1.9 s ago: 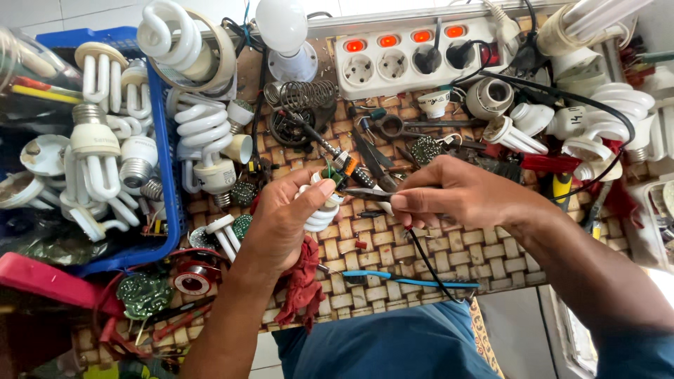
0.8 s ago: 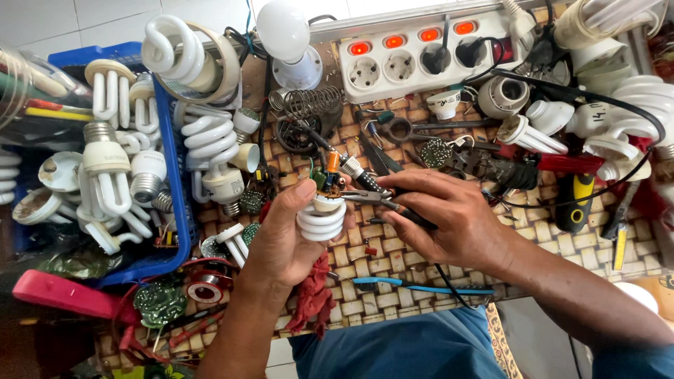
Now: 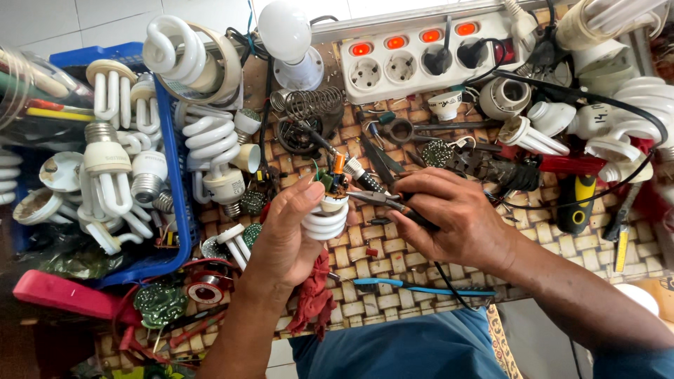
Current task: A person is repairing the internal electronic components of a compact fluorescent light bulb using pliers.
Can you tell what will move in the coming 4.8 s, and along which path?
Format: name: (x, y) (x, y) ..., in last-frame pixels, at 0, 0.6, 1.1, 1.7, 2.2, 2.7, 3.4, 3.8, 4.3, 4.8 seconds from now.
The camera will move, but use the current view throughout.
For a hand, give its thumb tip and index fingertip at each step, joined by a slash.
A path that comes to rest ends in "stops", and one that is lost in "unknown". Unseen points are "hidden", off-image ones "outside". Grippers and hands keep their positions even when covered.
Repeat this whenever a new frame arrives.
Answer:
white spiral CFL bulb with exposed circuit board: (327, 207) (317, 193) (327, 210) (331, 218) (332, 208) (332, 205) (331, 203) (324, 195) (325, 205) (329, 214)
left hand: (317, 193)/(338, 184) (339, 199)/(318, 161) (314, 195)/(343, 186) (324, 194)/(357, 196) (328, 207)/(346, 175) (332, 219)/(331, 179) (339, 216)/(329, 179) (351, 207)/(319, 176) (314, 192)/(335, 181) (321, 194)/(343, 205)
right hand: (393, 213)/(406, 214) (393, 207)/(410, 220) (395, 209)/(402, 204) (390, 216)/(395, 205) (397, 212)/(404, 207) (395, 213)/(402, 207) (391, 209)/(404, 204) (388, 213)/(399, 204) stops

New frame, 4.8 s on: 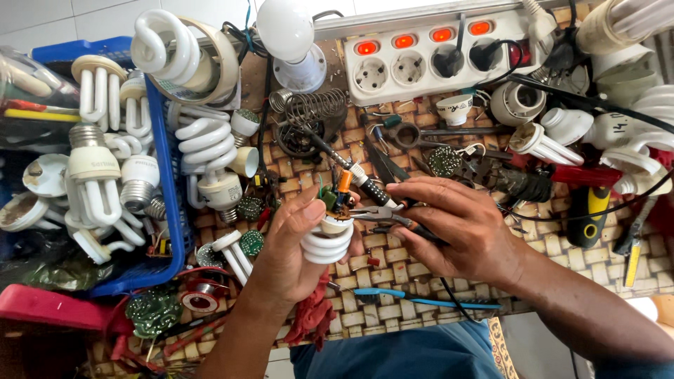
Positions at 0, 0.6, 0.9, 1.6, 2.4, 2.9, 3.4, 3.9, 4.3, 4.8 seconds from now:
white spiral CFL bulb with exposed circuit board: (331, 227) (330, 232) (330, 229) (336, 231) (321, 205) (333, 209) (339, 207) stops
black-handled needle-nose pliers: (395, 215) (395, 218) (395, 221) (396, 223) (410, 191) (391, 195) (389, 192) (396, 194) (402, 194) (401, 199)
left hand: (322, 206)/(345, 217) (324, 209)/(355, 213) (324, 206)/(358, 216) (334, 210)/(355, 225) (347, 213)/(320, 169) (364, 203)/(338, 180) (362, 203)/(340, 176) (361, 202)/(339, 175) (364, 207)/(340, 180) (360, 203)/(338, 178)
right hand: (397, 232)/(401, 218) (395, 230)/(401, 214) (399, 235)/(403, 219) (397, 235)/(400, 220) (408, 211)/(415, 204) (394, 211)/(411, 201) (387, 208)/(409, 201) (395, 207)/(423, 208) (401, 208)/(429, 209) (403, 215)/(438, 216)

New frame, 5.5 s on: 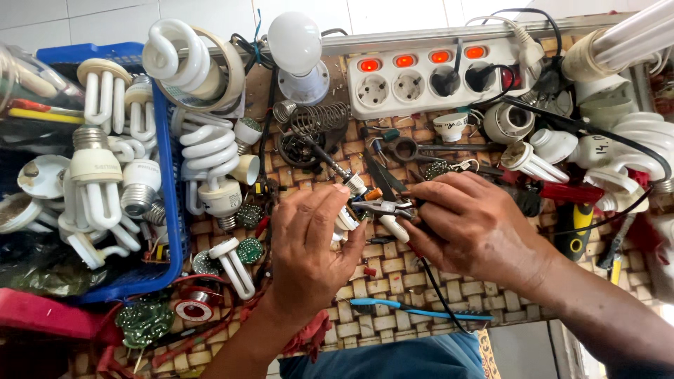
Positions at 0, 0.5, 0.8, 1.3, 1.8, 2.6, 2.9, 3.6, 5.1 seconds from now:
right hand: (399, 223)/(422, 222) (397, 234)/(416, 233) (394, 225)/(418, 221) (397, 212)/(422, 214) (401, 214)/(421, 214) (402, 224)/(432, 226) (404, 214)/(423, 212) (401, 217)/(423, 216) (411, 217)/(436, 232)

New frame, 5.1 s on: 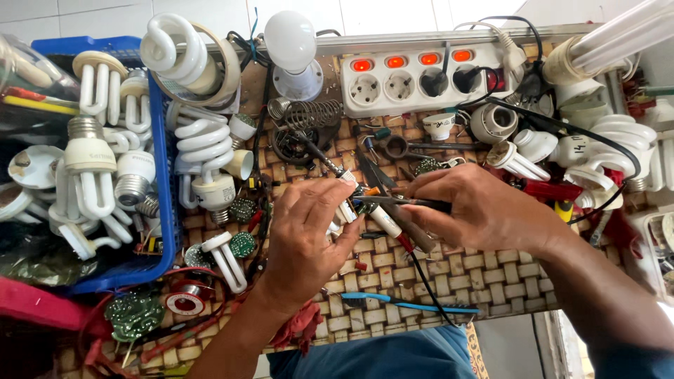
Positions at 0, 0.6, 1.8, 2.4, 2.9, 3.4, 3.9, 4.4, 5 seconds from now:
black-handled needle-nose pliers: (402, 202) (404, 211) (395, 203) (390, 211) (391, 215) (388, 208) (392, 204) stops
left hand: (360, 214)/(351, 182) (353, 209)/(337, 177) (358, 211)/(349, 185) (350, 202)/(338, 181) (352, 205)/(338, 185) (343, 202)/(339, 183) (355, 205)/(348, 184) stops
right hand: (401, 207)/(425, 223) (405, 220)/(414, 209) (390, 217)/(406, 212) (386, 226)/(406, 225) (391, 230)/(405, 227) (392, 222)/(407, 204) (397, 215)/(407, 218) (398, 216)/(409, 212) (397, 215)/(411, 211)

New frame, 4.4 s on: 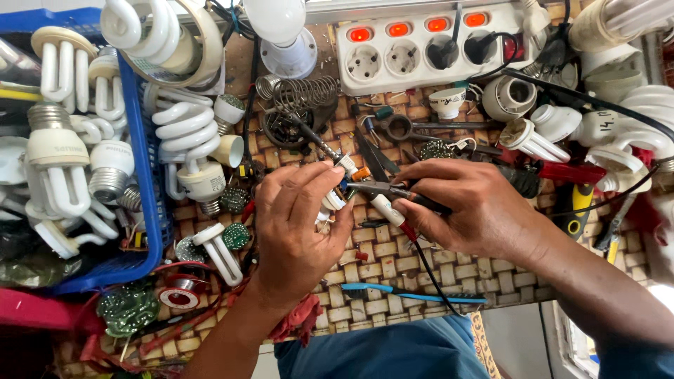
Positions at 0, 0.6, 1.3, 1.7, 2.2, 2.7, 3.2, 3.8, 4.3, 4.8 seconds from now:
white spiral CFL bulb with exposed circuit board: (333, 199) (334, 199) (332, 198) (328, 196) (335, 202) (333, 202) (328, 201) (332, 202) (343, 212) (338, 212)
black-handled needle-nose pliers: (395, 192) (393, 193) (392, 201) (391, 191) (394, 191) (393, 202) (391, 191) (393, 195) (402, 191) (368, 209)
left hand: (348, 195)/(340, 174) (349, 195)/(341, 174) (348, 190)/(334, 169) (343, 194)/(330, 172) (351, 203)/(344, 175) (348, 199)/(341, 176) (348, 202)/(337, 174) (350, 206)/(342, 177) (362, 210)/(358, 184) (366, 217)/(362, 183)
right hand: (399, 207)/(411, 202) (397, 206)/(413, 201) (395, 221)/(421, 229) (388, 203)/(419, 202) (400, 202)/(415, 203) (406, 206)/(437, 242) (397, 211)/(409, 198) (391, 210)/(420, 210) (415, 201)/(455, 225) (367, 212)/(379, 210)

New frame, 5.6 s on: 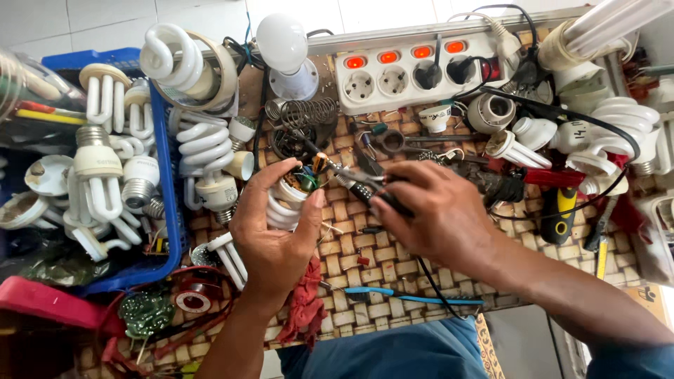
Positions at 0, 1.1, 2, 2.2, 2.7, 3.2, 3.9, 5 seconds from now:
white spiral CFL bulb with exposed circuit board: (292, 195) (330, 201) (356, 175) (359, 166) (376, 161) (366, 169) (415, 192) (362, 189)
black-handled needle-nose pliers: (381, 188) (380, 245) stops
red alligator-clip test leads with black cord: hidden hidden (462, 201) (462, 201) (462, 201) (462, 201) (462, 201) (451, 157)
left hand: (314, 194)/(290, 162) (358, 202)/(336, 172) (387, 177)/(366, 149) (387, 169)/(368, 140) (403, 166)/(387, 138) (391, 171)/(375, 146) (444, 198)/(432, 168) (390, 192)/(372, 160)
right hand: (379, 197)/(388, 201) (361, 199)/(365, 163) (483, 116)/(479, 110) (494, 112)/(492, 108) (468, 142)/(465, 136) (416, 185)/(426, 183) (493, 163)/(494, 159) (456, 166)/(439, 138)

